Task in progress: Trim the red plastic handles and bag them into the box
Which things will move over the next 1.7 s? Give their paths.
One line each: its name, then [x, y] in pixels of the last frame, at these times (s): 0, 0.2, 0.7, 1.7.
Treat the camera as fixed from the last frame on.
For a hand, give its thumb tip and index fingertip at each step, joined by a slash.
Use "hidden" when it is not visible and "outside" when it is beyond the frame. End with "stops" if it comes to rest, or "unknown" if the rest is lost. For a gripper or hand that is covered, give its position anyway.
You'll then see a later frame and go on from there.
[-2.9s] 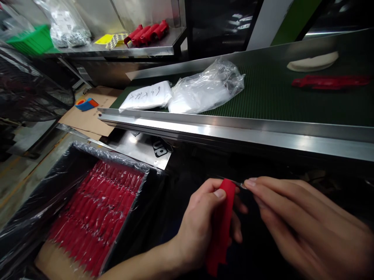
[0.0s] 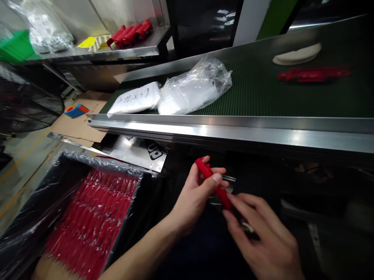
red plastic handle: [215, 185] [211, 199] [220, 200] [224, 217]
slim trimming knife: [247, 226] [266, 215] [242, 186] [248, 192]
left hand: [219, 172]/[212, 159] [223, 180]/[218, 167] [231, 193]/[231, 179] [237, 196]/[243, 189]
right hand: [230, 217]/[226, 200] [241, 214]/[246, 188] [262, 210]/[247, 188] [268, 216]/[253, 196]

